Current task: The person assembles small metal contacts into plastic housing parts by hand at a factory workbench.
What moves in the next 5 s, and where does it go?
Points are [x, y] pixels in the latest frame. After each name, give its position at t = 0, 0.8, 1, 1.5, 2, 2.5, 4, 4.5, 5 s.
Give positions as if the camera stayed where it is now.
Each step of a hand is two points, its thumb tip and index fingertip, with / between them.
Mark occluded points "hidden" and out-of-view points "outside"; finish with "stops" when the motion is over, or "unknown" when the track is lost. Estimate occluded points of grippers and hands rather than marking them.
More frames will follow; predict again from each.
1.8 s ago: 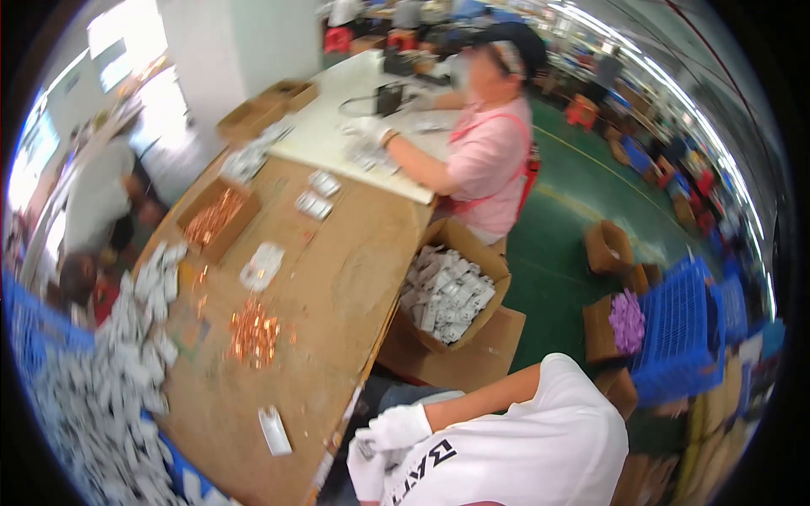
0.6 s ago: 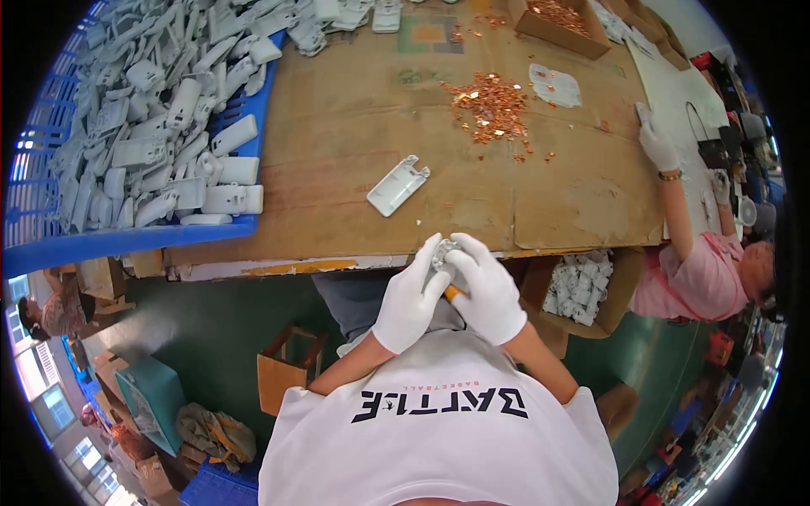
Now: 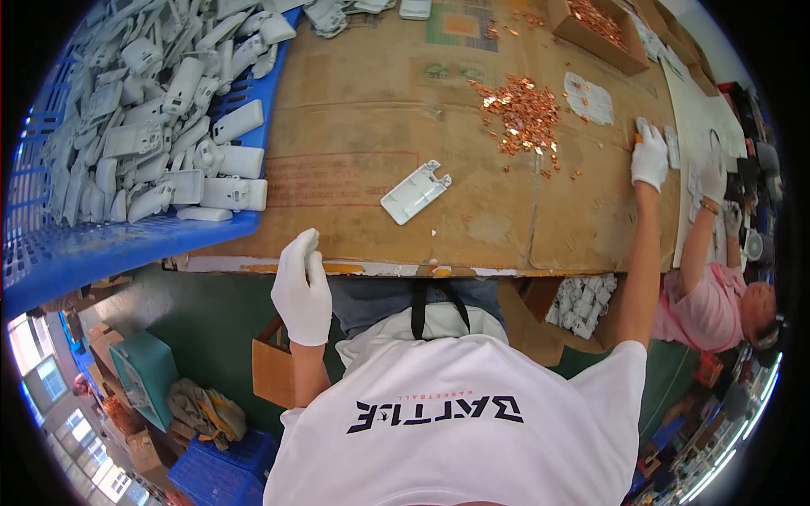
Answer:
assembled white plastic housing: [640, 134] [655, 145] stops
white plastic housing half: hidden hidden hidden [346, 142] [385, 199] [388, 232] [422, 252] stops
left hand: [312, 253]/[311, 234] [315, 227]/[298, 208] [318, 226]/[306, 214] [301, 232]/[279, 208] [383, 215]/[391, 203] [391, 239]/[377, 196] [423, 265]/[420, 234] [430, 269]/[419, 227] [435, 283]/[408, 222]
right hand: [640, 139]/[643, 125] [251, 201]/[242, 184] [243, 192]/[231, 178] [380, 140]/[371, 123] [507, 126]/[494, 110] [508, 121]/[502, 117] [430, 264]/[433, 257] [437, 259]/[440, 250] [439, 270]/[429, 262]

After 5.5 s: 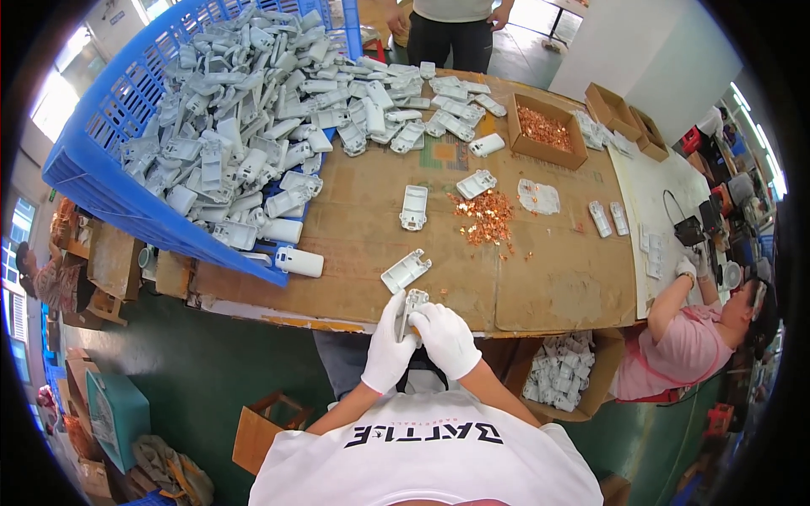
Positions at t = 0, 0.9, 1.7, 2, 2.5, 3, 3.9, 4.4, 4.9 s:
white plastic housing half: [410, 314] [413, 316] [427, 362] [430, 370] [425, 365] [425, 370] [427, 339] [425, 329] [419, 318]
left hand: [412, 333]/[400, 292] [410, 322]/[408, 304] [431, 366]/[425, 346] [426, 372]/[423, 362] [424, 363]/[425, 357] [424, 365]/[427, 362] [422, 340]/[422, 316] [420, 326]/[420, 307] [415, 312]/[417, 290]
right hand: [420, 330]/[415, 322] [430, 319]/[430, 307] [436, 355]/[430, 339] [435, 371]/[431, 358] [436, 372]/[430, 352] [436, 374]/[429, 359] [442, 337]/[430, 323] [443, 333]/[427, 318] [433, 320]/[421, 304]

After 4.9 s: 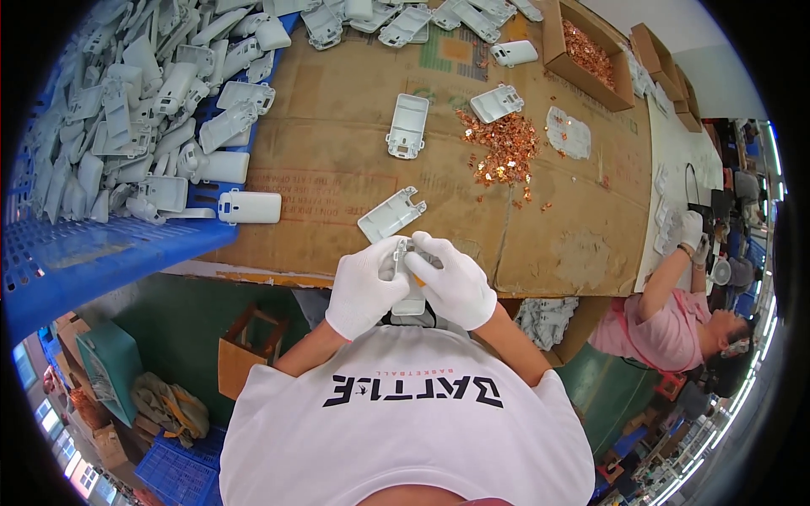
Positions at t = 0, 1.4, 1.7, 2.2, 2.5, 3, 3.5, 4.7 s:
white plastic housing half with notched end: [391, 215] [391, 215] [391, 215] [393, 222] [408, 238] [408, 258] [399, 264] [410, 270]
white plastic housing half: [406, 277] [398, 269] [372, 251] [374, 209] [382, 234] [386, 255] [387, 261] [397, 269]
left hand: [402, 272]/[406, 240] [392, 271]/[394, 228] [377, 254]/[383, 215] [365, 219]/[356, 201] [393, 247]/[380, 212] [400, 272]/[398, 233] [399, 278]/[387, 238] [401, 288]/[403, 244]
right hand: [423, 277]/[410, 260] [417, 271]/[399, 250] [437, 225]/[413, 193] [418, 229]/[404, 212] [415, 246]/[408, 229] [419, 259]/[408, 234] [413, 274]/[406, 232] [417, 276]/[416, 252]

